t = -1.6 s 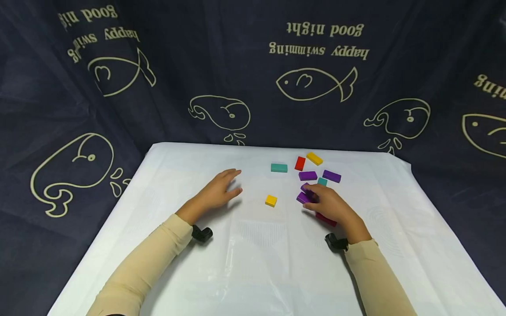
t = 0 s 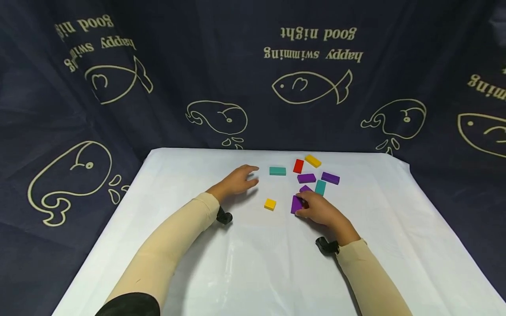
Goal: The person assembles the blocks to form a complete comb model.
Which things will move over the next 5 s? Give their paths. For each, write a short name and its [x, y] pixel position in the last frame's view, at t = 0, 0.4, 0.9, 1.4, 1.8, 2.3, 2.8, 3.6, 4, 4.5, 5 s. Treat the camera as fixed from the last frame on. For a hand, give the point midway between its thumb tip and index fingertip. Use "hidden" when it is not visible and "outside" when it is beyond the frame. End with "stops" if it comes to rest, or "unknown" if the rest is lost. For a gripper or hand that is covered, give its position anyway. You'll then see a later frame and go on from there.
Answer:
teal rectangular block: [277, 171] [277, 171] [277, 171] [278, 171] [282, 174] [281, 174] [280, 178] [270, 179] [259, 171] stops
left hand: [259, 175] [264, 172] [273, 173] [275, 172] [279, 175] [282, 176] [280, 181] [270, 183] [259, 173] stops

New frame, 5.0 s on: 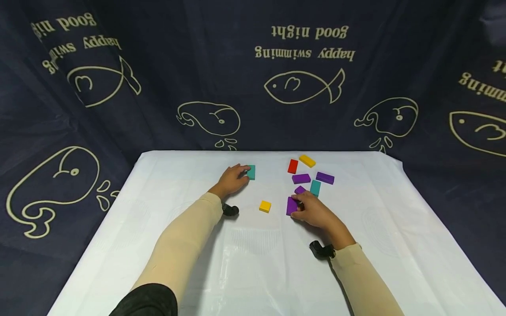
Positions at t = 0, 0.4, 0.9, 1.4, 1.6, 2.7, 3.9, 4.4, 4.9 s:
purple rectangular block: [292, 205] [291, 206] [284, 201] [264, 194] [257, 193] [251, 190] [250, 186] stops
right hand: [292, 207] [292, 207] [286, 201] [265, 195] [258, 193] [253, 190] [252, 186] stops

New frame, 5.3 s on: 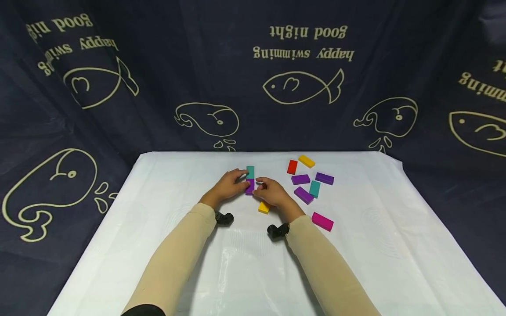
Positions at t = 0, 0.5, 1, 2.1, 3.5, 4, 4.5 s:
right hand: [255, 186] [257, 187] [263, 192] [317, 207] [322, 224] [318, 223] [317, 224]

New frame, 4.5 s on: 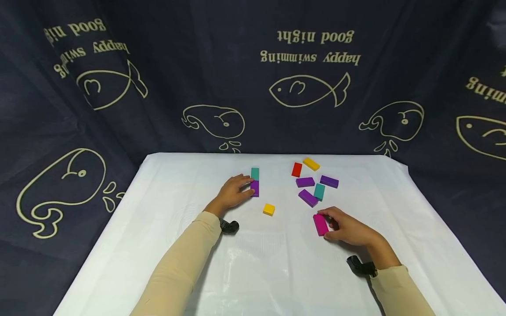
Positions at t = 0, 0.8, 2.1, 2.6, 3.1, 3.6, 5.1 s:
magenta rectangular block: [320, 225] [320, 224] [311, 218] [283, 203] [261, 203] [256, 206] [254, 203]
right hand: [322, 226] [323, 227] [313, 219] [284, 203] [262, 202] [256, 207] [256, 204]

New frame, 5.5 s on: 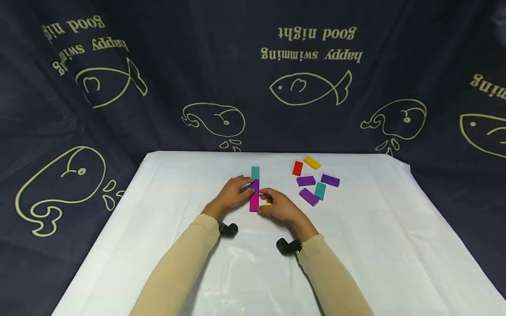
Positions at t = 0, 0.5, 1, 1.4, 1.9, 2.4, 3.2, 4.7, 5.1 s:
small yellow square block: [269, 205] [269, 205] [269, 205] [270, 207] [270, 210] [270, 213] [261, 217] [254, 216] [254, 215]
left hand: [253, 186] [253, 196] [254, 200] stops
right hand: [258, 202] [261, 205] [263, 207] [264, 206] [268, 211] [271, 213] [263, 218] [257, 217] [257, 216]

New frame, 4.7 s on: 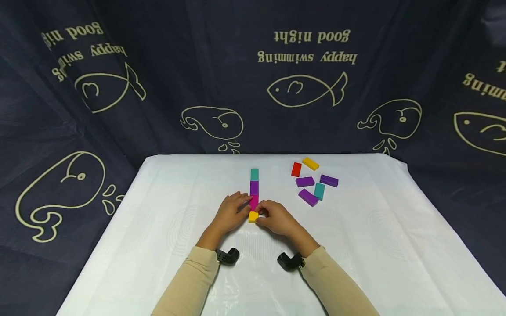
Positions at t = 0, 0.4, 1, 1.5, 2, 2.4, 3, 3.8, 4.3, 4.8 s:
purple rectangular block: [308, 197] [308, 197] [307, 197] [306, 196] [302, 199] [301, 200] [299, 202] [295, 206] [293, 207] [280, 213]
right hand: [257, 218] [257, 217] [289, 192] [308, 194] [303, 195] [302, 196] [302, 202] [297, 207] [295, 209] [282, 214]

